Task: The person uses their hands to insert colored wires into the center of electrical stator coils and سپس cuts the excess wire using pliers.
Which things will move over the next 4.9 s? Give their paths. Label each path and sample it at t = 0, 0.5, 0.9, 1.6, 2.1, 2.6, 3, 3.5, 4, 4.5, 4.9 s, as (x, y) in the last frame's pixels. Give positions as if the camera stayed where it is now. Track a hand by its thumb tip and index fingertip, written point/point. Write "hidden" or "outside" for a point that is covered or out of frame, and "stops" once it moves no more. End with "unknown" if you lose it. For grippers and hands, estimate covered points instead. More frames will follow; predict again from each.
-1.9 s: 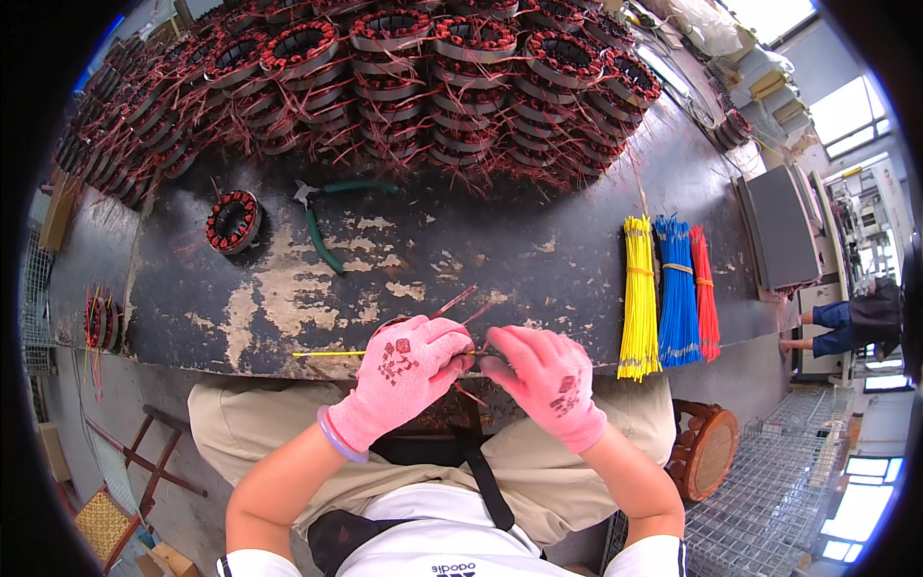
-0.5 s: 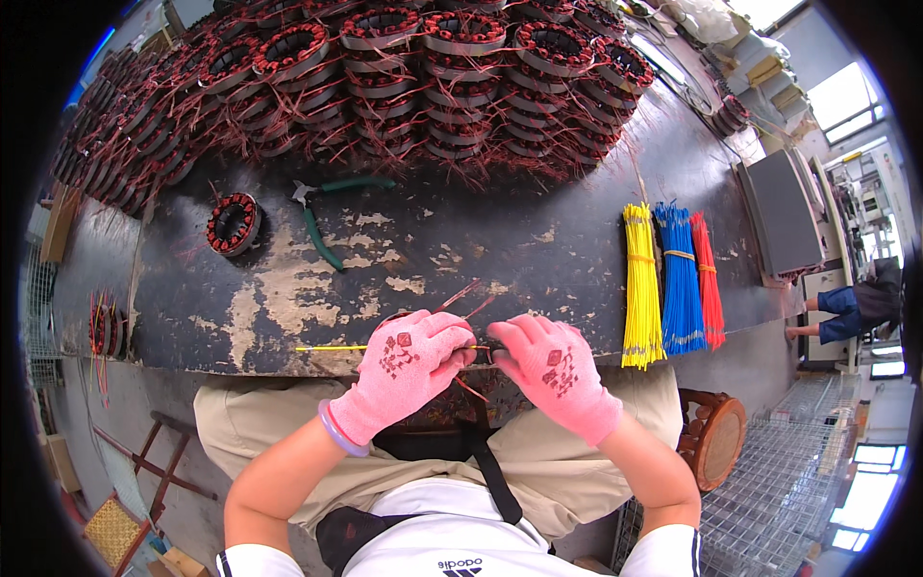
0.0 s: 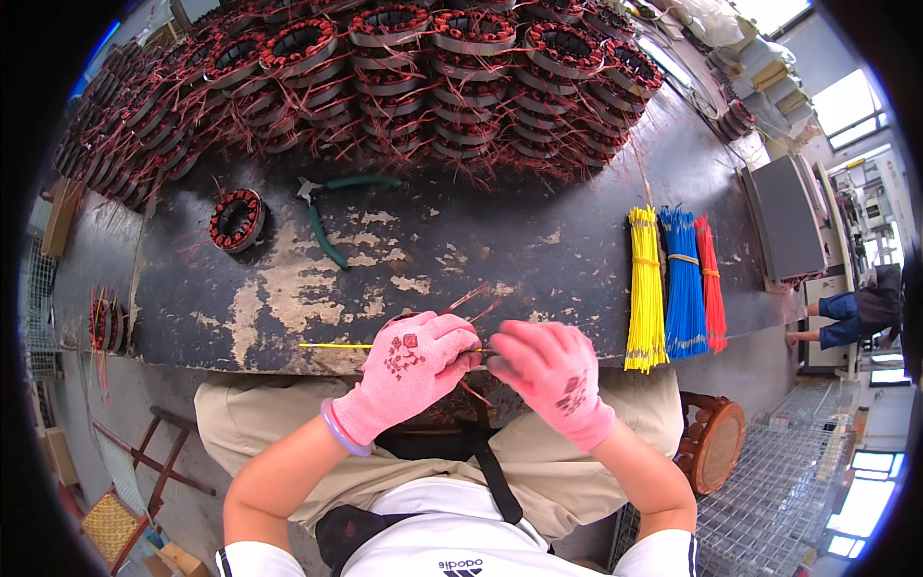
yellow wire: (395, 346) (373, 344) (395, 341) (392, 343) (395, 341) (392, 338) (397, 344) (395, 349) (386, 342) (390, 333) (393, 336)
blue wire: hidden hidden hidden hidden hidden (683, 299) (714, 365) (434, 331) (404, 337) (381, 339) (387, 345)
left hand: (470, 360)/(470, 347) (428, 342)/(445, 323) (440, 326)/(442, 306) (429, 319)/(433, 300) (437, 321)/(441, 300) (436, 321)/(440, 300) (446, 328)/(446, 299) (448, 344)/(460, 302) (453, 329)/(457, 312) (459, 343)/(463, 327) (466, 347)/(466, 331)
right hand: (497, 365)/(498, 339) (497, 370)/(462, 346) (545, 353)/(552, 330) (682, 349)/(678, 371) (694, 340)/(695, 354) (690, 337)/(692, 351) (717, 414)/(711, 434) (479, 329)/(485, 312) (476, 337)/(474, 328) (489, 344)/(488, 330) (491, 336)/(487, 322)

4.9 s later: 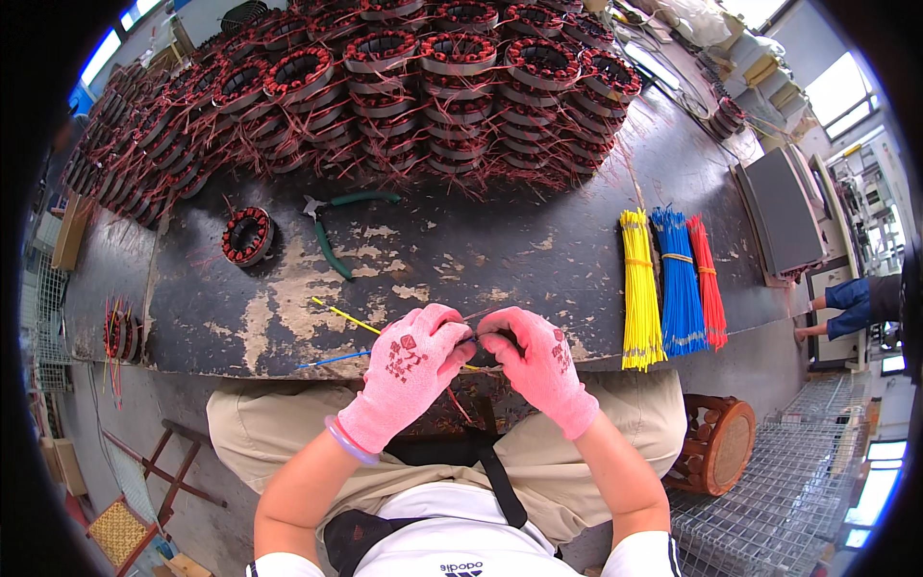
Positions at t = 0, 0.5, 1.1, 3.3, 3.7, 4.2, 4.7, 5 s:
stator coil with red windings: hidden hidden hidden (428, 355) (408, 352) stops
left hand: (465, 350)/(464, 334) (465, 351)/(468, 338) (467, 355)/(472, 341) (470, 360)/(473, 345) (445, 356)/(448, 347) (449, 359)/(452, 345) stops
right hand: (488, 338)/(484, 326) (490, 358)/(487, 317) (495, 361)/(490, 340) (490, 355)/(496, 350) (521, 385)/(543, 381) (468, 355)/(469, 374) (471, 341)/(468, 361) (476, 359)/(467, 340)

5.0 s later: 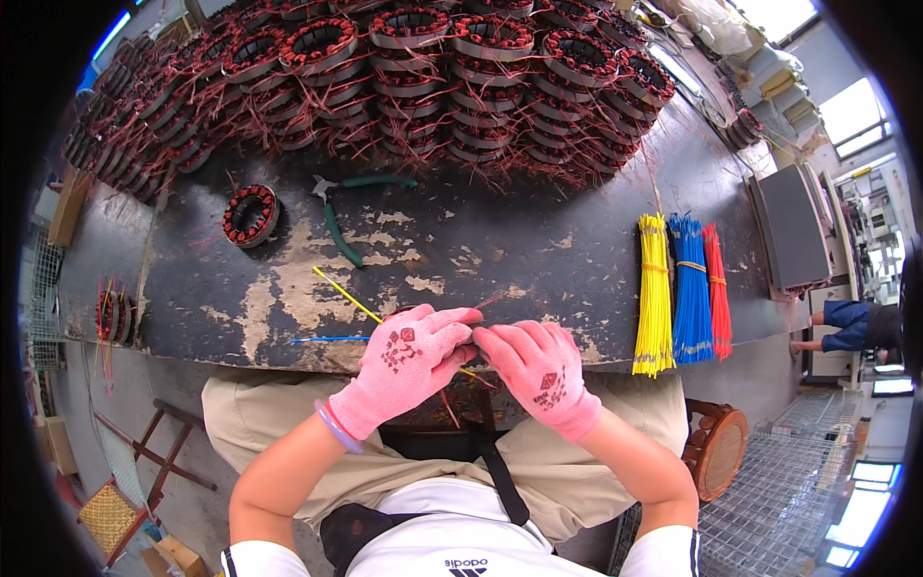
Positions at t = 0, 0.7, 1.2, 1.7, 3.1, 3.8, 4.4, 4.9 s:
red wire: hidden hidden (710, 302) (739, 323) (386, 336) (397, 336) stops
left hand: (464, 353)/(469, 340) (437, 323)/(456, 300) (418, 316)/(435, 295) (419, 317)/(430, 284) (452, 343)/(458, 325) (469, 349)/(470, 334) (467, 354)/(471, 338) (471, 356)/(472, 344)
right hand: (489, 358)/(482, 338) (487, 351)/(461, 331) (726, 353)/(717, 378) (747, 375)/(734, 385) (490, 340)/(488, 325) (485, 322)/(481, 315) (488, 349)/(482, 357) (484, 340)/(484, 341)

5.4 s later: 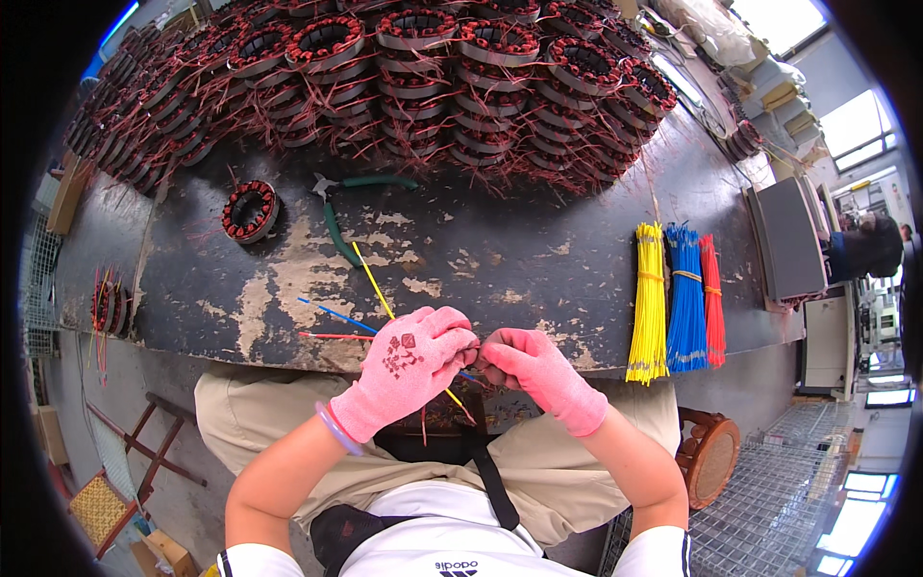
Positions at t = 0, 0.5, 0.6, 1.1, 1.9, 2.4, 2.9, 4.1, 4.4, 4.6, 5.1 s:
stator coil with red windings: hidden hidden hidden hidden hidden hidden hidden (394, 340) (358, 335) (353, 336) (371, 304)
yellow wire: (404, 333) (405, 335) (407, 334) (405, 335) (398, 335) (399, 334) (399, 335) (371, 322) (333, 318) (330, 321) (357, 280)
blue wire: (388, 338) (388, 339) (389, 339) (388, 338) (379, 337) (380, 338) (379, 337) (364, 339) (325, 333) (323, 332) (345, 288)
red wire: (389, 339) (388, 341) (389, 340) (388, 341) (386, 343) (386, 343) (385, 342) (365, 344) (333, 341) (330, 341) (342, 297)
green-handled cutting pliers: (340, 202) (340, 202) (340, 202) (340, 202) (340, 202) (340, 202) (340, 202) (340, 202) (342, 197) (381, 205) (487, 349)
left hand: (464, 359)/(469, 347) (464, 361)/(467, 349) (467, 361)/(468, 349) (464, 362)/(469, 350) (454, 361)/(461, 348) (455, 361)/(462, 350) (457, 363)/(462, 349) (413, 385)/(403, 307) (378, 380)/(361, 303) (374, 377)/(357, 302) (371, 351)/(384, 267)
right hand: (484, 358)/(477, 359) (484, 351)/(495, 345) (488, 357)/(502, 333) (492, 357)/(496, 345) (485, 362)/(480, 333) (485, 368)/(486, 347) (487, 368)/(481, 349) (352, 242)/(387, 176) (355, 234)/(394, 188) (419, 231)/(421, 225) (494, 368)/(468, 364)

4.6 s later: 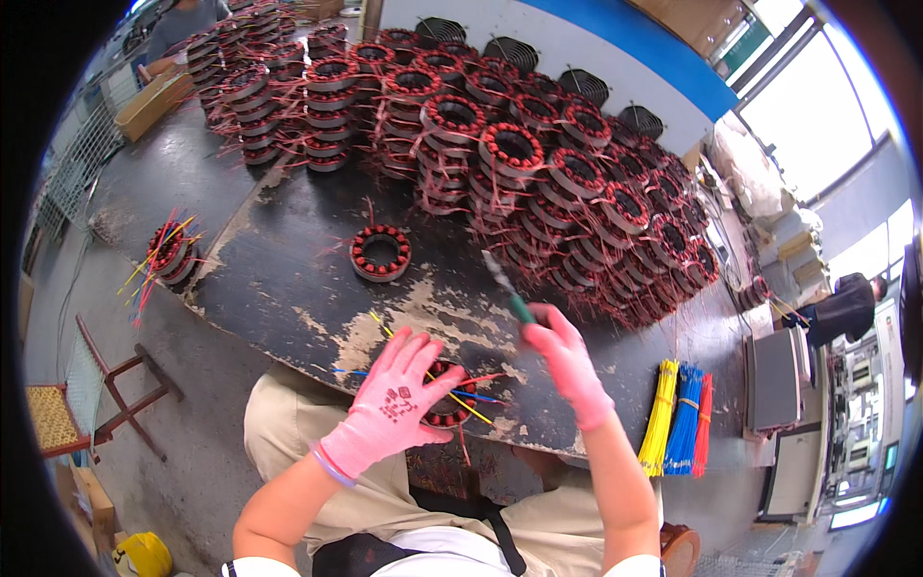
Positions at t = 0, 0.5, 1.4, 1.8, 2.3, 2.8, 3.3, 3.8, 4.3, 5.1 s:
stator coil with red windings: (443, 394) (481, 374) (481, 373) (481, 374) (481, 376) (482, 377) (476, 376) (470, 370) (470, 370) (381, 354)
yellow wire: (425, 375) (479, 352) (470, 360) (474, 362) (465, 370) (467, 372) (457, 379) (452, 379) (451, 379) (361, 353)
blue wire: (415, 382) (463, 354) (460, 363) (459, 362) (456, 377) (460, 378) (453, 386) (453, 381) (452, 381) (362, 358)
red wire: (420, 392) (454, 361) (458, 368) (456, 371) (458, 381) (460, 381) (455, 392) (454, 391) (454, 392) (355, 364)
green-handled cutting pliers: (516, 303) (554, 429) (557, 431) (545, 431) (554, 424) (543, 429) (552, 420) (539, 428) (538, 421) (521, 327)
left hand: (447, 432)/(458, 368) (450, 410)/(488, 347) (457, 413)/(482, 348) (455, 411)/(481, 345) (466, 414)/(471, 343) (464, 414)/(477, 341) (470, 412)/(463, 338) (475, 399)/(448, 333) (477, 399)/(447, 333) (385, 387)/(370, 311)
right hand: (526, 329)/(519, 322) (548, 445)/(519, 439) (554, 434)/(523, 444) (543, 435)/(513, 445) (551, 427)/(522, 436) (542, 440)/(514, 445) (547, 425)/(520, 430) (537, 431)/(508, 442) (536, 424)/(511, 433) (516, 360)/(541, 314)

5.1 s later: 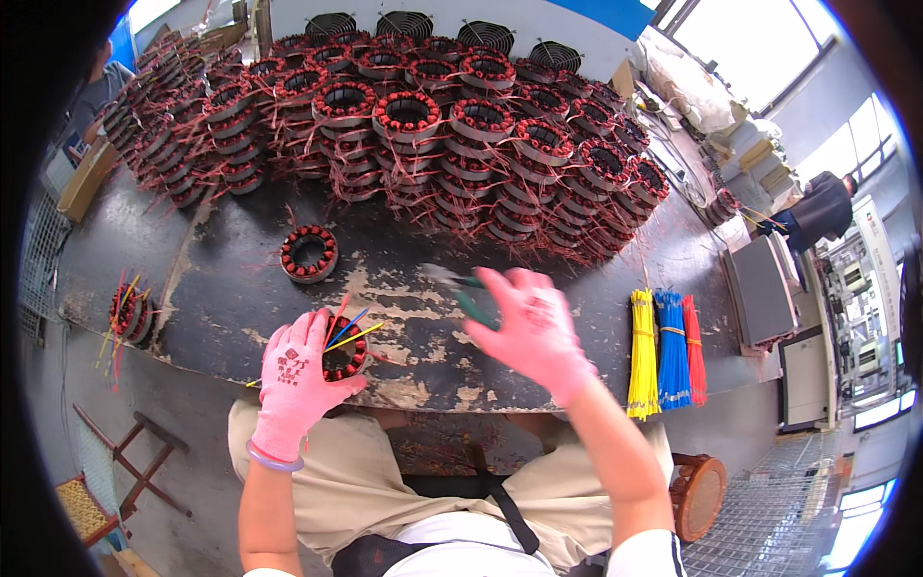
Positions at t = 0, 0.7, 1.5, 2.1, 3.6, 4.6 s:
stator coil with red windings: (335, 351) (318, 349) (221, 337) (116, 296) (121, 303) (121, 303)
yellow wire: (314, 355) (303, 352) (217, 338) (112, 308) (100, 309) hidden
blue wire: (317, 359) (297, 356) (168, 326) (111, 308) (111, 317) hidden
red wire: (314, 366) (297, 358) (207, 345) (111, 315) (119, 336) hidden
green-handled cutting pliers: (467, 290) (399, 253) stops
stator coil with red windings: (309, 254) (309, 254) (309, 254) (309, 254) (309, 254) (508, 384)
left hand: (353, 382)/(319, 311) (329, 384)/(297, 312) (257, 363)/(203, 300) (140, 311)/(110, 272) (292, 288)/(278, 258) (485, 429)/(502, 399)
right hand: (473, 325)/(489, 272) (503, 320)/(494, 283) (537, 339)/(534, 313) (521, 368)/(517, 337) (510, 371)/(508, 337) (639, 412)/(623, 421)

